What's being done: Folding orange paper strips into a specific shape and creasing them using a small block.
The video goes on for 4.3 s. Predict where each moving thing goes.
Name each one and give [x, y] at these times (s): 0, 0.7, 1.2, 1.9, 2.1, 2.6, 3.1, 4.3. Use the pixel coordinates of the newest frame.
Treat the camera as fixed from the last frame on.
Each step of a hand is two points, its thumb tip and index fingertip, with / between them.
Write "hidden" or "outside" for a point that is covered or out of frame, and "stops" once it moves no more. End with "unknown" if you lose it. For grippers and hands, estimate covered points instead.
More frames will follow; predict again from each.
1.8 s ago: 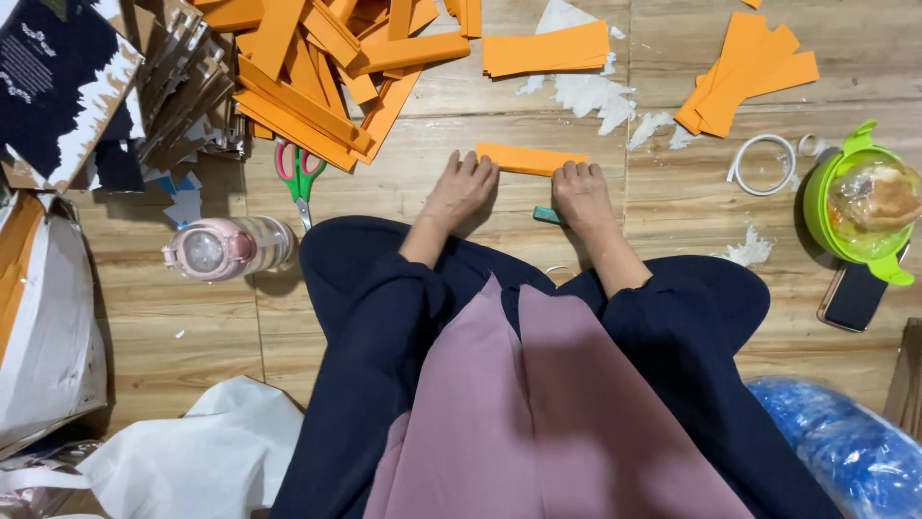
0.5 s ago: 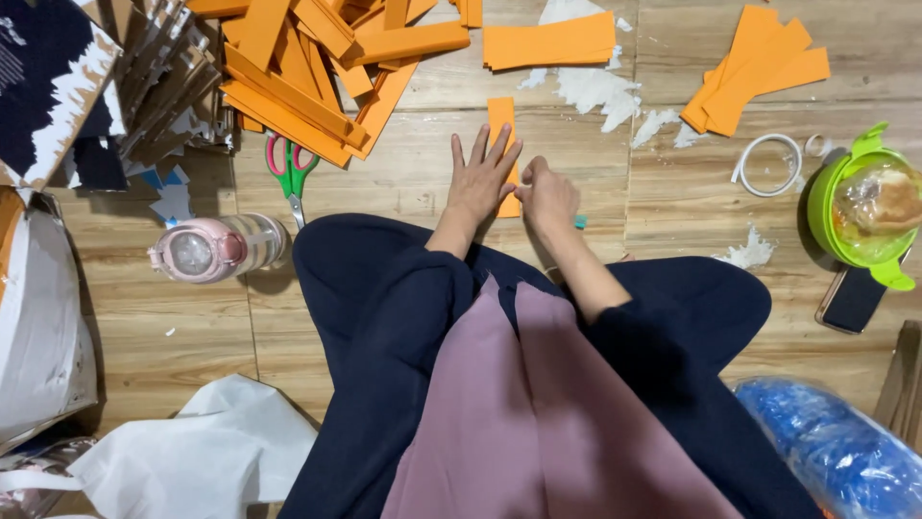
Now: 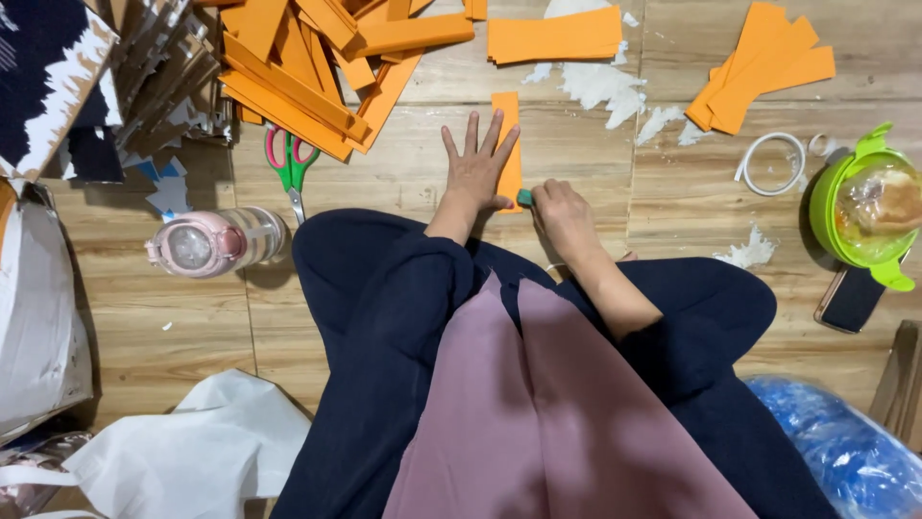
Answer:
small green block: [530, 199] [513, 62] [523, 200] [523, 156] [517, 87] [520, 165] [576, 206] [633, 191]
orange paper strip: [507, 151] [509, 157] [511, 152] [512, 151] [513, 154] [512, 153] [485, 164] [291, 20]
left hand: [511, 204]/[516, 127] [507, 207]/[501, 123] [510, 205]/[506, 121] [508, 208]/[506, 120] [507, 212]/[504, 118] [507, 207]/[506, 120] [476, 145]/[465, 140] [502, 47]/[505, 37]
right hand: [535, 205]/[538, 198] [528, 83]/[526, 73] [531, 207]/[529, 200] [528, 167]/[532, 161] [528, 102]/[527, 88] [527, 177]/[529, 171] [576, 218]/[585, 206] [511, 187]/[523, 144]

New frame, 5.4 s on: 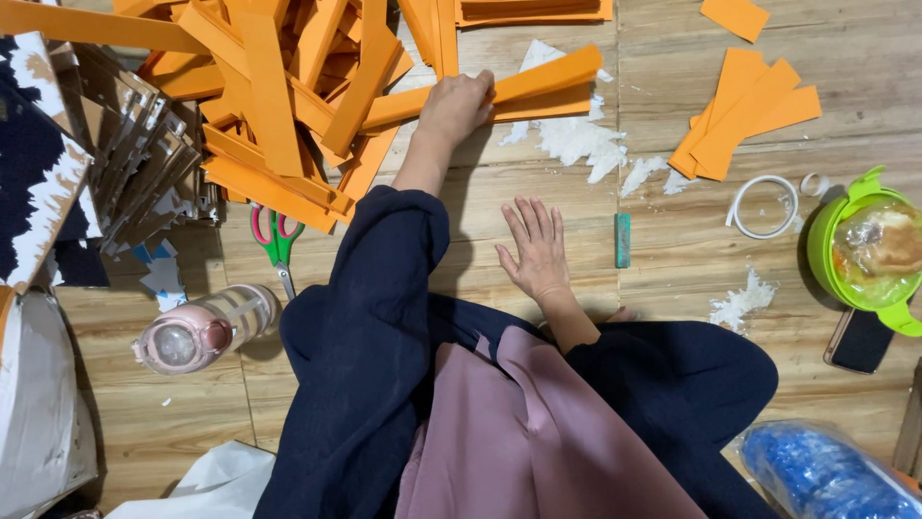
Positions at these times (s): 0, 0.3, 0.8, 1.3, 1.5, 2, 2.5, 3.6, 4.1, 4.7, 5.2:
orange paper strip: [536, 79] [530, 109] [515, 245] [512, 249] [514, 248] [512, 245] [509, 239] [513, 247] [514, 241] [516, 227] [511, 233]
left hand: [484, 104]/[485, 91] [469, 129]/[465, 137] [472, 263]/[468, 245] [466, 253]/[467, 236] [462, 249]/[467, 242] [463, 251]/[467, 241] [459, 248]/[460, 239] [476, 243]/[471, 248] [464, 233]/[469, 234] [468, 226]/[465, 228] [470, 243]/[468, 245]
right hand: [499, 246]/[508, 204] [500, 244]/[508, 205] [553, 233]/[559, 218] [549, 243]/[557, 229] [548, 244]/[559, 225] [549, 242]/[556, 232] [547, 235]/[556, 225] [551, 229]/[549, 221] [501, 233]/[503, 231] [500, 224]/[506, 223] [494, 246]/[504, 246]

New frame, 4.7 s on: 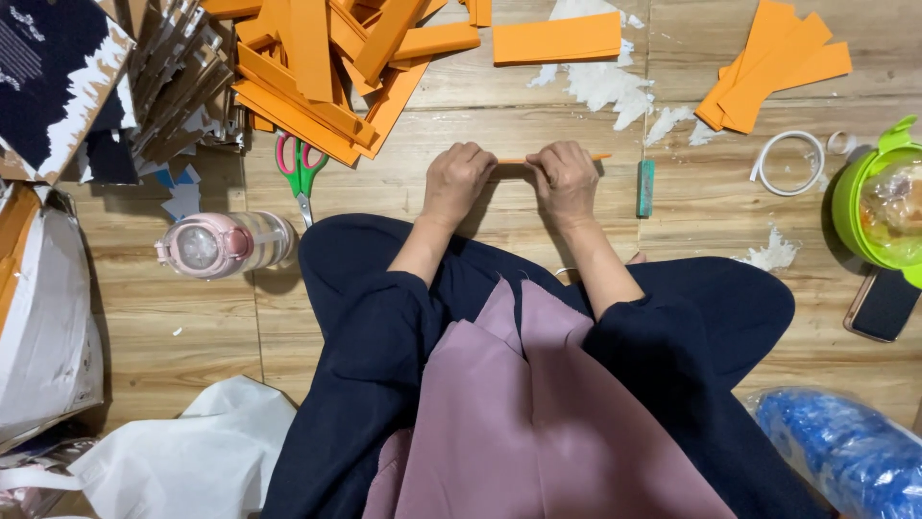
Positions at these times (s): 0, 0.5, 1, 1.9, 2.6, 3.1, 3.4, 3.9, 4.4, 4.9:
left hand: [492, 163]/[489, 163] [491, 187]/[488, 189] [488, 181]/[485, 185] [487, 185]/[471, 173] [527, 181]/[520, 179] [525, 182]/[520, 182] [552, 178]/[543, 177] [542, 181]/[542, 182] [554, 183]/[539, 173] [552, 180]/[535, 171]
right hand: [524, 161]/[531, 160] [515, 188]/[525, 189] [520, 179]/[527, 181] [530, 180]/[534, 177] [548, 182]/[556, 177] [548, 175]/[558, 179] [553, 175]/[559, 178] [568, 179]/[574, 179] [569, 174]/[579, 176] [585, 175]/[591, 174]

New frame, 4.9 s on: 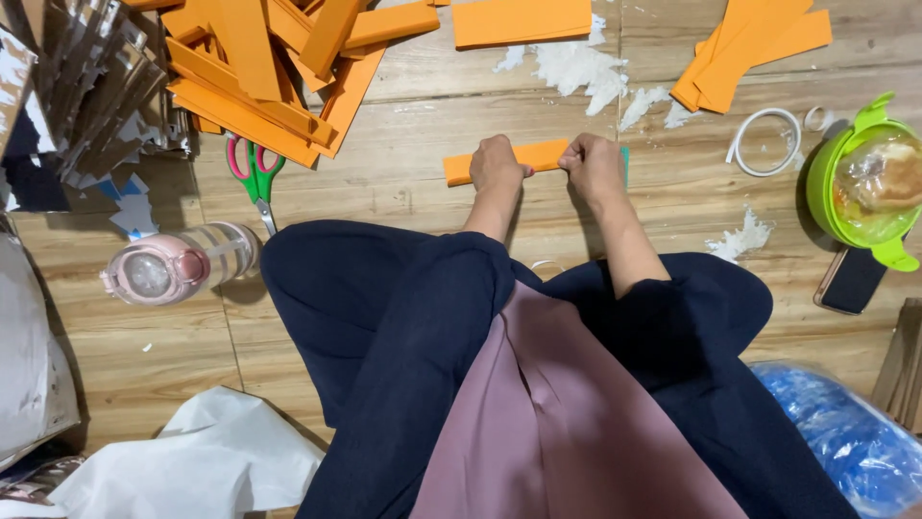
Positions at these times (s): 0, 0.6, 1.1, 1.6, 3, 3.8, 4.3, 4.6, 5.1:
small green block: [625, 164] [625, 164] [625, 164] [625, 164] [625, 164] [584, 163] [504, 182] [488, 117] [492, 159]
orange paper strip: [507, 161] [507, 164] [504, 163] [503, 162] [495, 162] [483, 167] stops
left hand: [526, 170]/[508, 160] [518, 171]/[506, 164] [488, 200]/[492, 174] [484, 173]/[480, 172] [506, 185]/[512, 147] [496, 200]/[496, 146] [497, 207]/[481, 135] [492, 217]/[475, 133] [493, 219]/[477, 133]
right hand: [560, 163]/[566, 162] [531, 212]/[530, 165] [505, 222]/[538, 165] [520, 202]/[538, 169] [506, 210]/[516, 208] [580, 178]/[591, 153] [505, 182]/[507, 176] [490, 128]/[492, 112] [497, 164]/[496, 158]

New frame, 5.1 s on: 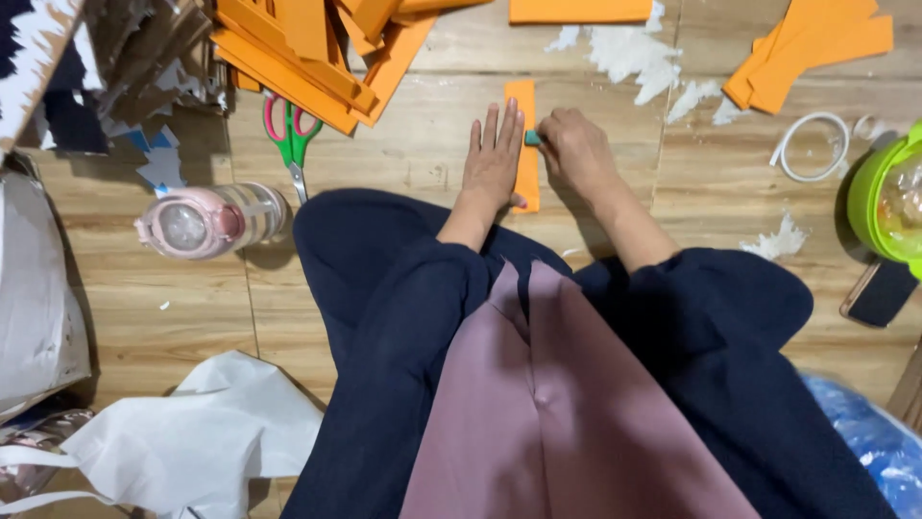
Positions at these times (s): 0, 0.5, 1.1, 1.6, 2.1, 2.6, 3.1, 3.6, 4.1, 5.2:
small green block: [536, 138] [544, 227] [531, 101] [534, 146] [540, 229] [537, 186] [532, 68] [539, 203] [613, 198] [657, 187]
orange paper strip: [523, 146] [524, 146] [525, 150] [523, 148] [522, 149] [523, 149] [522, 148] [522, 142] [504, 172] [529, 195]
left hand: [523, 203]/[517, 112] [522, 204]/[519, 111] [523, 206]/[516, 115] [519, 206]/[515, 113] [515, 208]/[514, 115] [520, 208]/[516, 116] [521, 205]/[515, 112] [515, 204]/[516, 108] [501, 148]/[496, 142] [499, 220]/[500, 220]
right hand: [542, 143]/[542, 137] [554, 232]/[551, 227] [535, 104]/[539, 101] [540, 153]/[545, 153] [548, 238]/[547, 226] [543, 192]/[545, 187] [538, 75]/[541, 69] [549, 209]/[548, 200] [613, 216]/[625, 199] [588, 213]/[585, 210]

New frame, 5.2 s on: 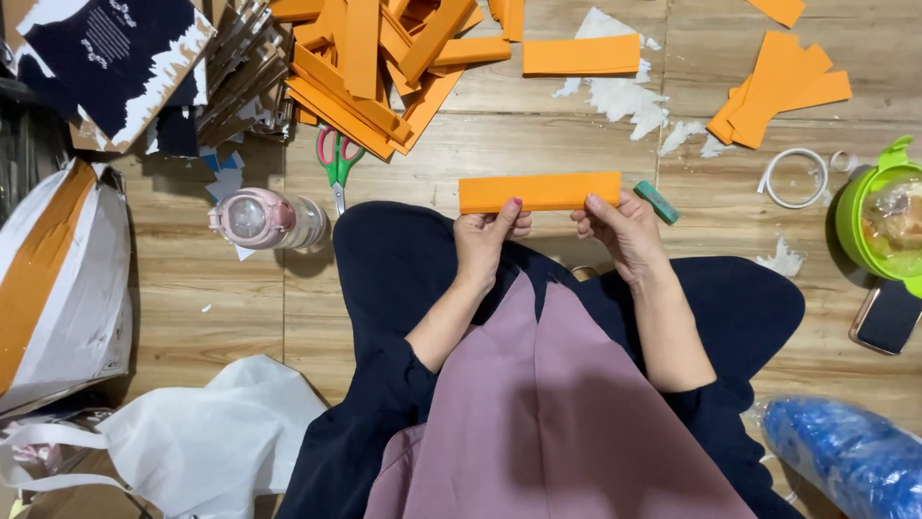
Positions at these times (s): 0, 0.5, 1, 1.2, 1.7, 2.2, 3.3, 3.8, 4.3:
orange paper strip: [540, 192] [531, 190] outside outside stops
orange paper strip: [581, 55] [581, 55] [581, 55] [581, 55] [574, 63] [572, 65] [579, 53] [558, 166] [553, 182]
left hand: [515, 202]/[516, 206] [511, 195]/[510, 199] outside [436, 10]/[444, 22] [530, 79]/[531, 55] [527, 77]/[527, 65] [516, 68]/[519, 74] [510, 162]/[518, 154] [510, 189]/[494, 143]
right hand: [591, 198]/[589, 198] [591, 195]/[584, 194] [586, 121]/[570, 118] [554, 141]/[566, 121] [544, 155]/[556, 124] [543, 157]/[554, 125] [542, 159]/[552, 128] [636, 130]/[590, 157] [584, 187]/[588, 173]

